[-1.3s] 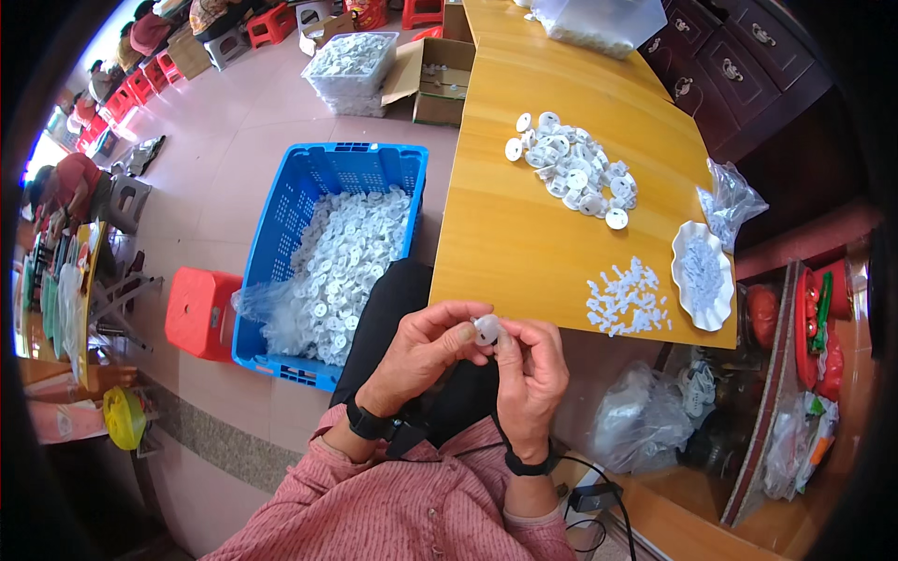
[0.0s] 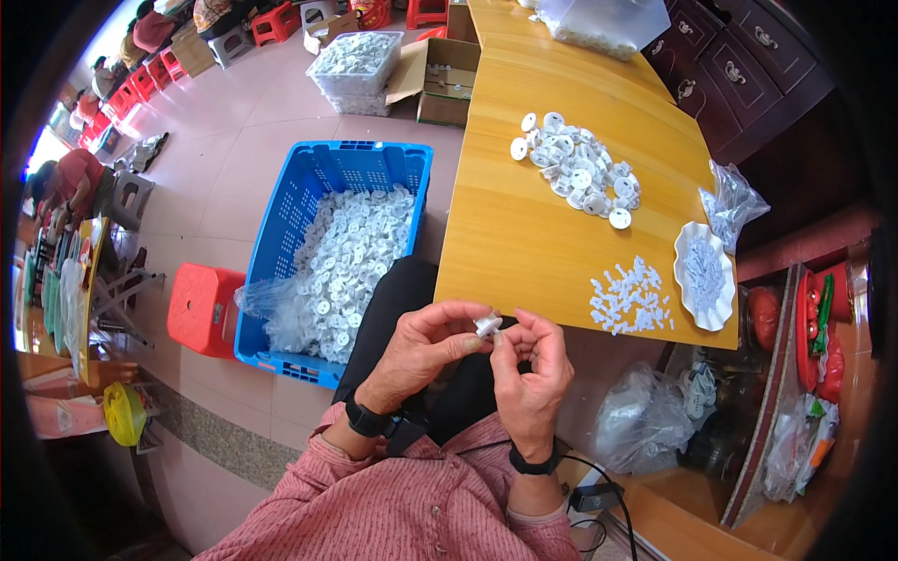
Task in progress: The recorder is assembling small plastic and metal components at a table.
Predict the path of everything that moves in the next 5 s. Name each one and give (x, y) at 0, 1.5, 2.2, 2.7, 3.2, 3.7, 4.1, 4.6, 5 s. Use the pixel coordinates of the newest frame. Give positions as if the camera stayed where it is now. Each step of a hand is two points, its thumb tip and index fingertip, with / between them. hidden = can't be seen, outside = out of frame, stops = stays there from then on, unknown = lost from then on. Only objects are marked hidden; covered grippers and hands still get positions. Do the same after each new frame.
white round plastic disc: (487, 325) (485, 323) (476, 324) (458, 329) hidden hidden hidden hidden hidden
white round plastic disc: (519, 149) (519, 149) (519, 149) (519, 149) (519, 149) (519, 149) (521, 156) (509, 191) (496, 228)
left hand: (477, 339)/(487, 310) (475, 339)/(485, 312) (467, 339)/(478, 315) (450, 339)/(460, 320) (343, 280)/(336, 268) (486, 173)/(481, 154) (518, 170)/(527, 148) (499, 219)/(504, 204) (515, 270)/(515, 254)
right hand: (500, 337)/(518, 315) (501, 328)/(503, 334) (492, 327)/(489, 333) (471, 331)/(473, 332) (591, 332)/(597, 320) (585, 325)/(590, 299) (580, 333)/(589, 310) (573, 327)/(577, 311) (583, 328)/(586, 319)

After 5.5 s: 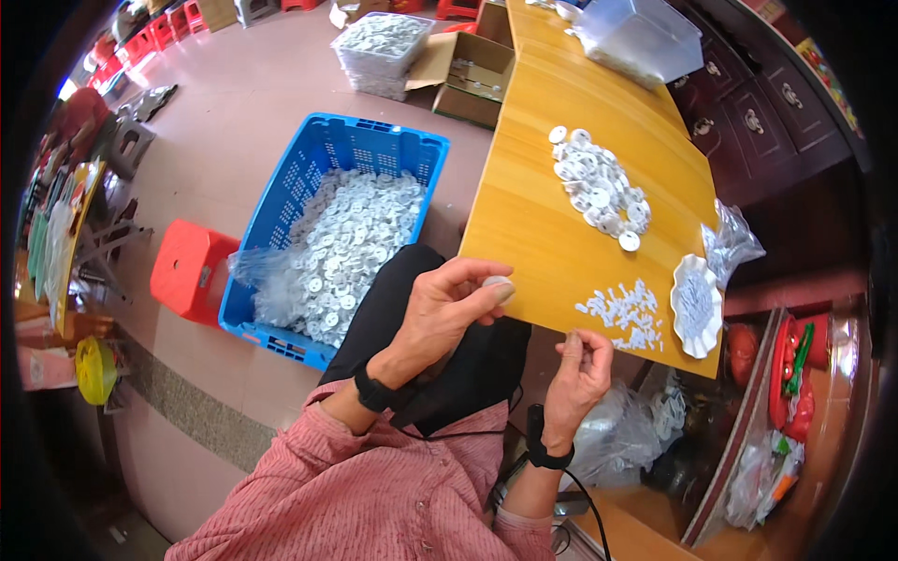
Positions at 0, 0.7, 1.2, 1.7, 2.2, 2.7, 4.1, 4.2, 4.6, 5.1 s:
white round plastic disc: (497, 286) (508, 315) (509, 329) (506, 327) (503, 330) (497, 332) (483, 333) stops
small white plastic pin: (559, 330) (532, 330) hidden hidden hidden hidden hidden hidden hidden hidden
left hand: (501, 289)/(506, 272) (498, 321)/(509, 294) (498, 335)/(513, 306) (492, 337)/(508, 307) (493, 343)/(507, 311) (489, 346)/(500, 314) (476, 350)/(491, 320) stops
right hand: (575, 337)/(576, 335) (534, 339)/(538, 330) (526, 338)/(527, 330) (519, 345)/(532, 328) (513, 345)/(525, 328) (510, 344)/(519, 328) (494, 344)/(504, 330) (494, 343)/(506, 332) (492, 343)/(500, 346) (493, 341)/(500, 346)

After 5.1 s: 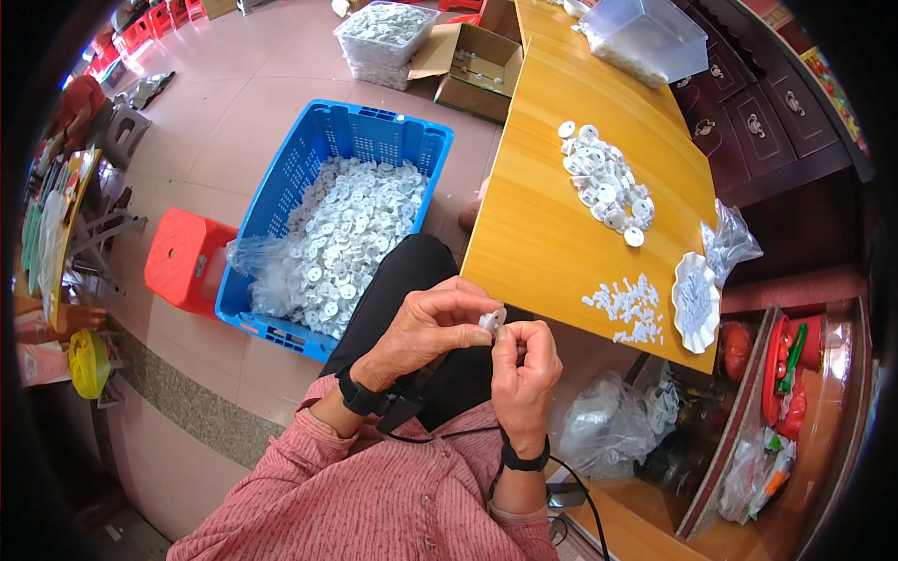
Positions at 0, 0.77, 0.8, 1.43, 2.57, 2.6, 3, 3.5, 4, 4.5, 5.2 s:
white round plastic disc: hidden hidden hidden hidden hidden hidden (529, 246) (532, 294) (521, 336) (512, 333) (503, 330)
small white plastic pin: hidden hidden hidden hidden hidden hidden hidden hidden hidden (603, 322) (534, 342)
right hand: (501, 332)/(509, 336) (501, 329)/(502, 335) (499, 329)/(501, 334) (499, 325)/(500, 328) (575, 331)/(585, 302) (573, 331)/(583, 301) (597, 355)/(613, 342) (606, 354)/(619, 335) (581, 335)/(598, 311) (585, 327)/(590, 325) (541, 347)/(545, 338)

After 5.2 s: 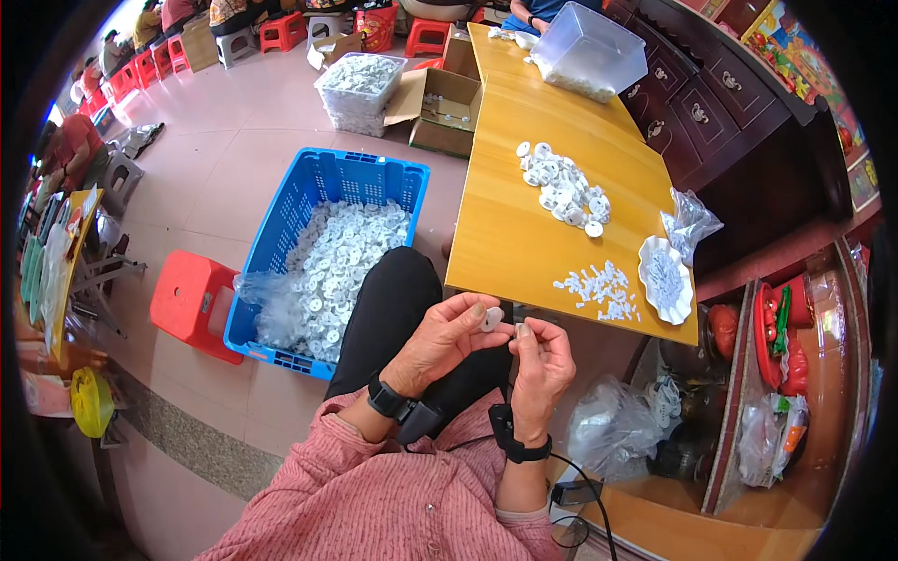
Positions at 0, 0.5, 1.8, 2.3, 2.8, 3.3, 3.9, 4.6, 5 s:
left hand: (476, 304)/(494, 301) (477, 307)/(498, 309) (489, 330)/(502, 317) (481, 319)/(497, 311) (485, 327)/(499, 319) (477, 319)/(494, 312) (329, 246)/(376, 236) (549, 245)/(550, 222) (563, 238)/(579, 218)
right hand: (524, 329)/(527, 321) (510, 330)/(511, 328) (501, 336)/(507, 337) (501, 333)/(507, 337) (494, 335)/(500, 339) (495, 332)/(497, 337) (487, 331)/(489, 334) (510, 340)/(513, 342) (522, 344)/(524, 346)

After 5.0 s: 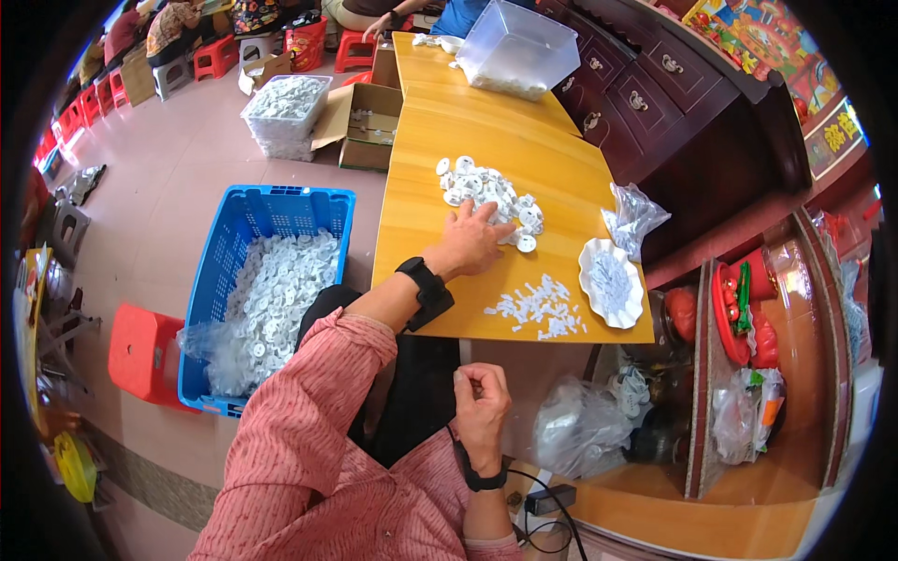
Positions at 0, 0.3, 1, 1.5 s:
handful of white plastic discs: (490, 217) (483, 238) (446, 284) (439, 282)
left hand: (496, 253)/(511, 230) (478, 265)/(495, 245) (434, 304)/(456, 283) (413, 292)/(417, 264)

